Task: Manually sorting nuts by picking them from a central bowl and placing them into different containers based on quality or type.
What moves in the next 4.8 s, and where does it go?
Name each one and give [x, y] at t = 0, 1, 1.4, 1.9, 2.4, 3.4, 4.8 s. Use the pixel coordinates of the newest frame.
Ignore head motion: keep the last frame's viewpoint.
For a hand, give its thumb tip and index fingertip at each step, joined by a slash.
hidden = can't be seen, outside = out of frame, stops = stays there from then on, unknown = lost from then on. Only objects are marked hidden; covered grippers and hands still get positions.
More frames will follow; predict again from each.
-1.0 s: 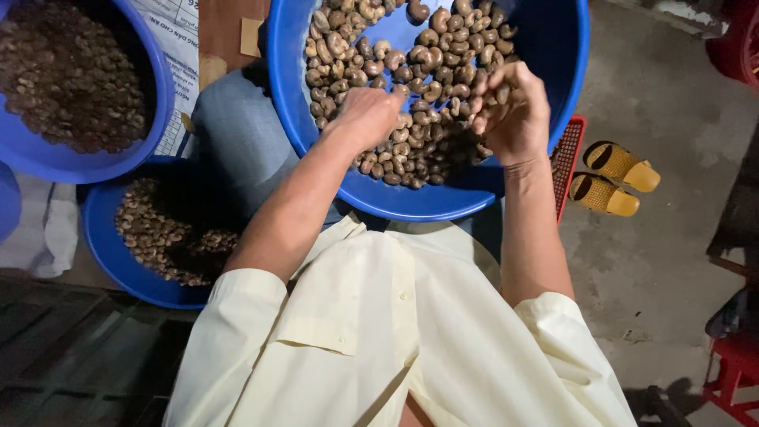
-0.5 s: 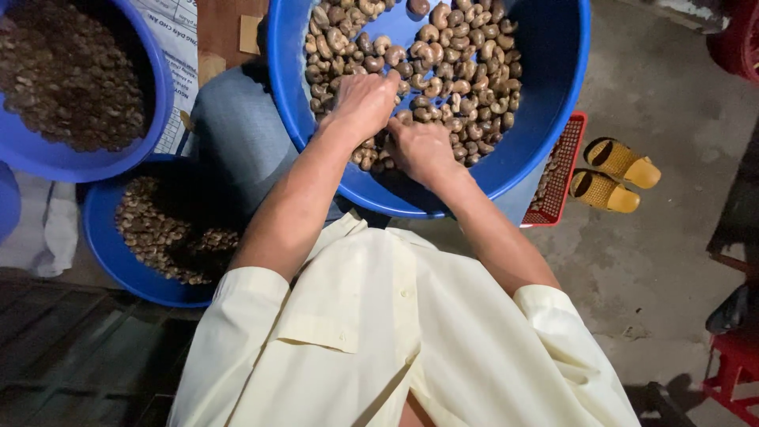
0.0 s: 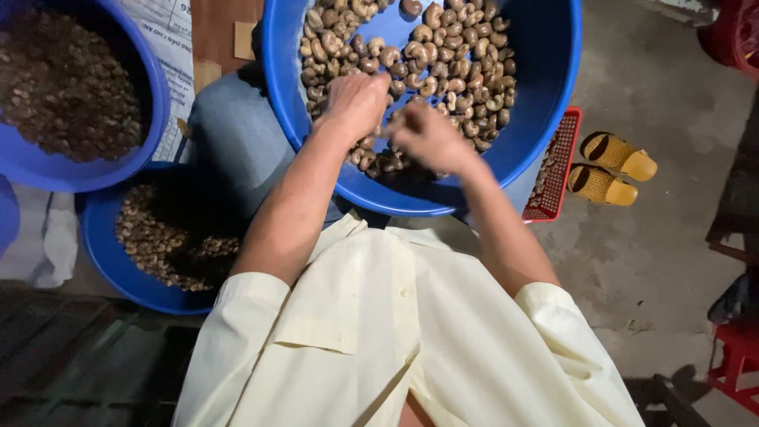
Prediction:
handful of brown cashew nuts: hidden hidden hidden [500, 120] [463, 106] [405, 84] [596, 194]
left hand: [378, 95]/[374, 98] [390, 111]/[389, 111] [388, 102]/[388, 98] [390, 95]/[387, 99] [388, 101]/[381, 103] [388, 43]/[401, 51] [446, 54]/[459, 39]
right hand: [392, 130]/[401, 130] [428, 149]/[422, 141] [418, 149]/[420, 141] [521, 97]/[493, 90] [456, 53]/[458, 49] [423, 67]/[407, 85] [634, 181]/[610, 169]

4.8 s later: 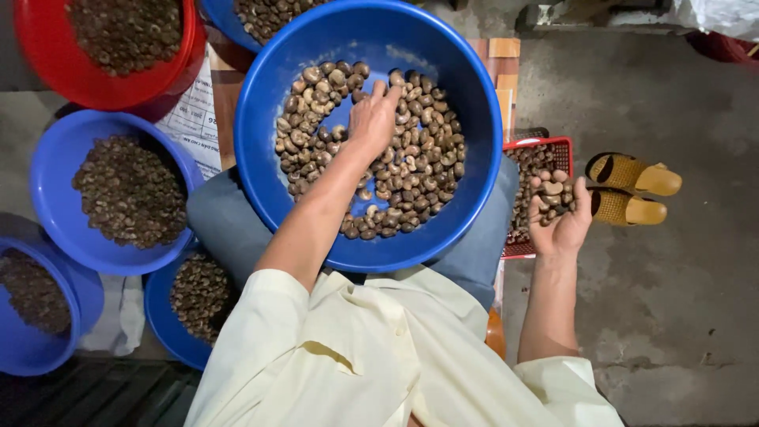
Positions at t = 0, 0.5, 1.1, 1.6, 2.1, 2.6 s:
left hand: [389, 107]/[397, 93] [369, 97]/[377, 85] [360, 114]/[354, 99] [340, 131]/[342, 121] [333, 128]/[342, 119] [332, 130]/[341, 124]
right hand: [585, 176]/[560, 171] [566, 182]/[552, 178] [441, 107]/[434, 85] [431, 106]/[430, 91] [402, 71]/[408, 79] [384, 94]/[401, 82]

